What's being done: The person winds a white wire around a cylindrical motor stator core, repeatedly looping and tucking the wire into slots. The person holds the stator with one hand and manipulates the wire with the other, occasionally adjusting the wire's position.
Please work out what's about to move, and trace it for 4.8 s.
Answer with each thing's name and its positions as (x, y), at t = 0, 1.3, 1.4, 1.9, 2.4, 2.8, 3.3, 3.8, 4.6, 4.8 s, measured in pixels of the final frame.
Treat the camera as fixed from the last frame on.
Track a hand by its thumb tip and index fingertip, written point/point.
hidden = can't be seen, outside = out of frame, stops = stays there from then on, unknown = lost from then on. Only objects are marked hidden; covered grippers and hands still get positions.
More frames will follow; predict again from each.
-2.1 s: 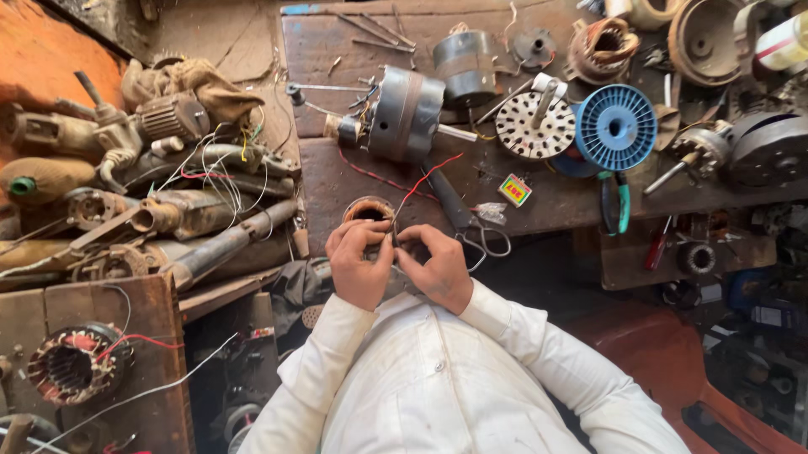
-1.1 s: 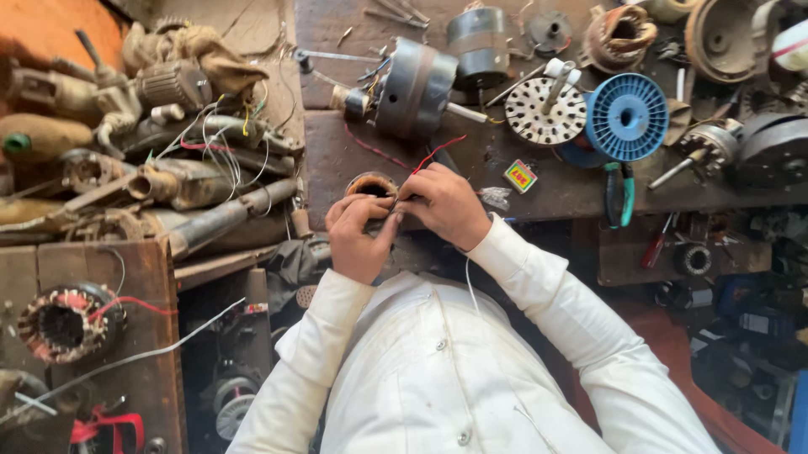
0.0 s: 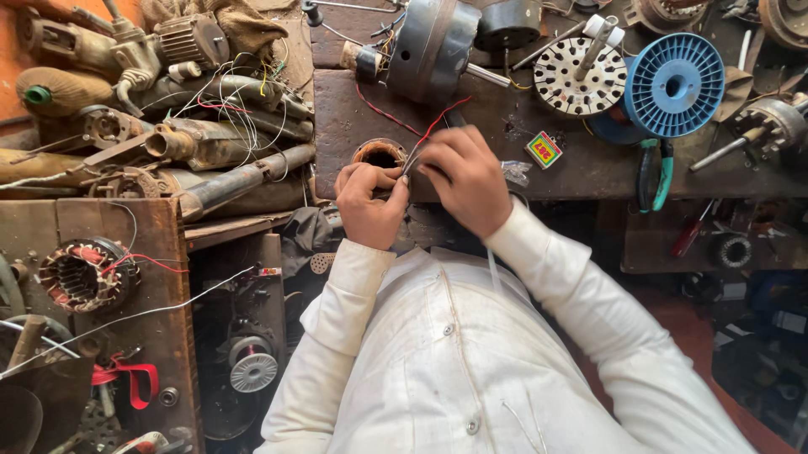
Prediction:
small copper-wound stator with lead wires: (380, 161) (382, 161) (382, 161) (382, 158) (377, 158) (377, 161) (375, 163) (377, 162) (397, 165) (401, 162)
white binding wire: (492, 267) (470, 286) (471, 286) (468, 262) (461, 247) (464, 234) (550, 220) (480, 217) (483, 181) (482, 178)
left hand: (402, 179)/(395, 188) (403, 183)/(393, 189) (403, 181)/(394, 187) (404, 180)/(398, 177) (404, 183)/(398, 166) (403, 178)/(398, 170) (402, 177)/(396, 171) (400, 180)/(396, 173) (409, 209)/(410, 197) (412, 201)/(407, 197)
right hand: (424, 171)/(427, 161) (427, 200)/(414, 189) (426, 195)/(415, 186) (410, 174)/(410, 156) (409, 171)/(404, 157) (440, 163)/(427, 146) (649, 108)/(642, 74) (640, 442)/(665, 428) (444, 200)/(430, 181) (433, 193)/(420, 176)

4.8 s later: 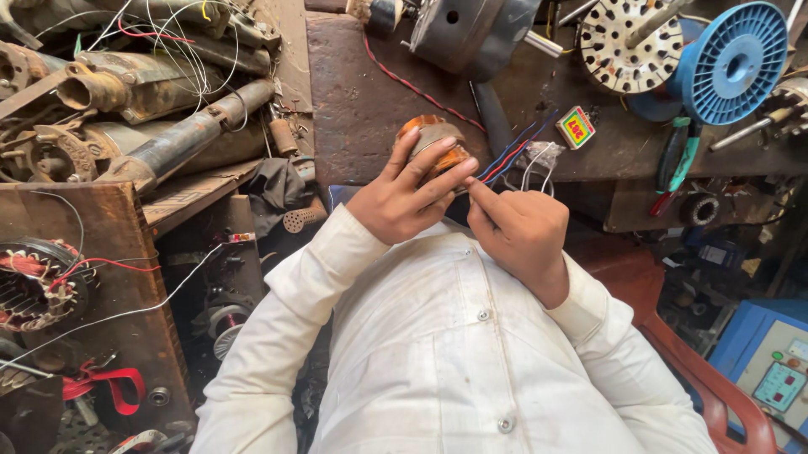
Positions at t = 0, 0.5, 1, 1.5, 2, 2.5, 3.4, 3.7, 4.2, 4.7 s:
small copper-wound stator with lead wires: (433, 150) (433, 147) (443, 148) (426, 135) (432, 131) (424, 122) stops
white binding wire: (530, 177) (528, 165) (538, 166) (465, 151) (459, 168) (527, 244) (452, 155) (413, 123) (488, 208) (519, 230)
left hand: (446, 199)/(440, 194) (449, 197)/(454, 178) (440, 202)/(447, 186) (431, 173)/(431, 163) (434, 168)/(433, 162) (431, 158)/(429, 159) (432, 160)/(431, 161) (433, 165)/(435, 162) (433, 159)/(429, 162) (429, 157)/(429, 159)
right hand: (478, 197)/(467, 180) (463, 188)/(462, 177) (473, 194)/(469, 180) (453, 196)/(464, 182) (474, 210)/(482, 213) (649, 401)/(639, 395) (522, 143)/(527, 134) (443, 141)/(444, 130) (527, 255)/(522, 254) (579, 301)/(582, 297)

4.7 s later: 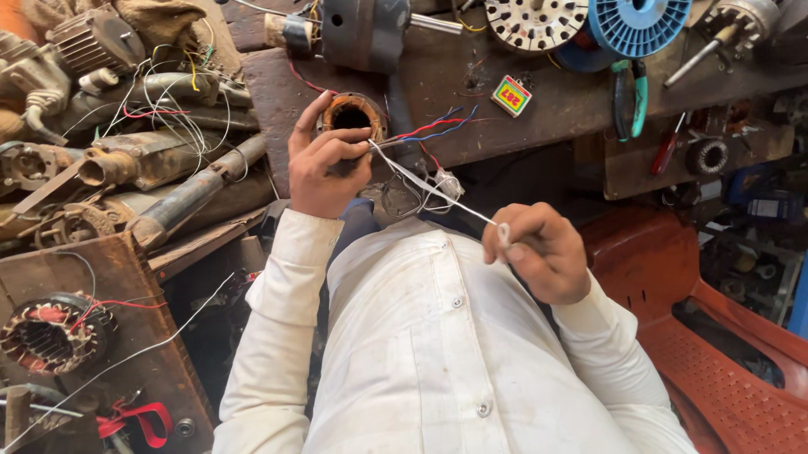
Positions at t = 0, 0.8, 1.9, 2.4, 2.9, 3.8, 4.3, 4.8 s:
white binding wire: (436, 192) (539, 225) (411, 163) (401, 145) (402, 157) (419, 118) (408, 153) (378, 139)
large black scissors: (405, 158) (405, 158) (405, 158) (471, 114) (439, 120) stops
crumpled clear plastic wrapper: (448, 185) (448, 185) (448, 185) (494, 116) stops
right hand: (510, 246)/(507, 240) outside/(768, 348) (491, 221)/(490, 218) (534, 133)/(528, 139) (407, 154)/(411, 136) (453, 138)/(473, 144) (430, 177)/(432, 170) (391, 137)/(378, 121)

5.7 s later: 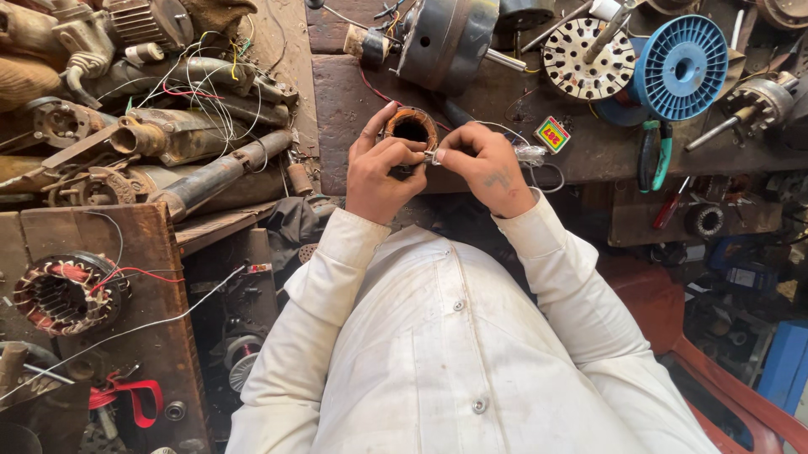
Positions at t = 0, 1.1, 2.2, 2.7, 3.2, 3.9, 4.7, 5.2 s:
white binding wire: (433, 156) (451, 176) (429, 158) (434, 154) (440, 160) (439, 161) (454, 163) (439, 154)
right hand: (439, 154)/(442, 153) (482, 193)/(480, 194) (435, 162)/(437, 155) (440, 150)/(446, 146) (447, 153)/(450, 162) (453, 160)/(442, 150) (490, 167)/(486, 164) (453, 161)/(456, 150)

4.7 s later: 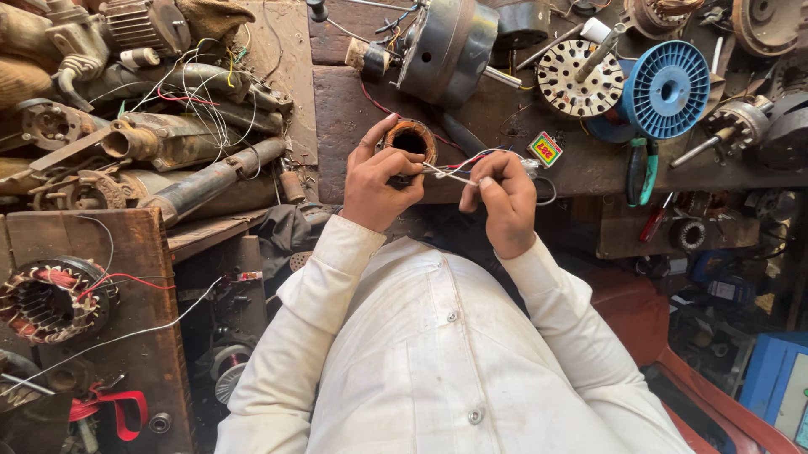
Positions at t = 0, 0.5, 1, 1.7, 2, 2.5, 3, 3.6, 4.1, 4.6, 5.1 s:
white binding wire: (451, 175) (436, 166) (465, 197) (438, 171) (426, 169) (425, 165) (421, 167) (421, 164) (418, 164) (444, 155) (436, 186)
right hand: (485, 181)/(481, 178) (450, 173)/(453, 163) (501, 215)/(496, 236) (438, 186)/(451, 187) (439, 178)/(452, 185) (432, 161)/(453, 163) (422, 155)/(447, 159) (427, 171)/(456, 178) (422, 154)/(449, 152) (426, 179)/(440, 194) (439, 207)/(443, 206)

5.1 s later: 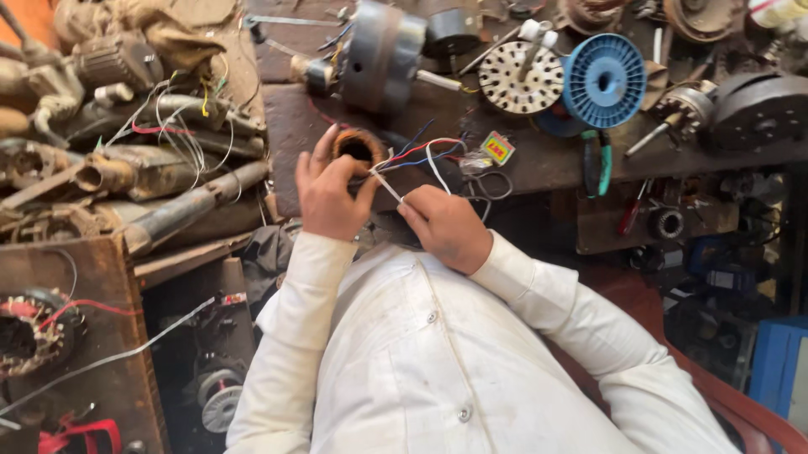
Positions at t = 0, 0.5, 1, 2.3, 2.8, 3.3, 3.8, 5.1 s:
small copper-wound stator with lead wires: (356, 153) (345, 148) (332, 141) (362, 144) (357, 147) (355, 152) (357, 152) (364, 154)
white binding wire: (394, 189) (468, 193) (531, 160) (377, 166) (429, 183) (539, 209) (558, 232) (542, 268)
left hand: (376, 178)/(365, 172) (356, 163)/(353, 159) (309, 117)/(298, 115) (368, 133)/(359, 128) (368, 125)/(357, 120) (374, 174)/(372, 172) (376, 179)/(382, 174) (482, 98)/(475, 92)
right hand: (398, 209)/(403, 208) (552, 228)/(544, 228) unknown

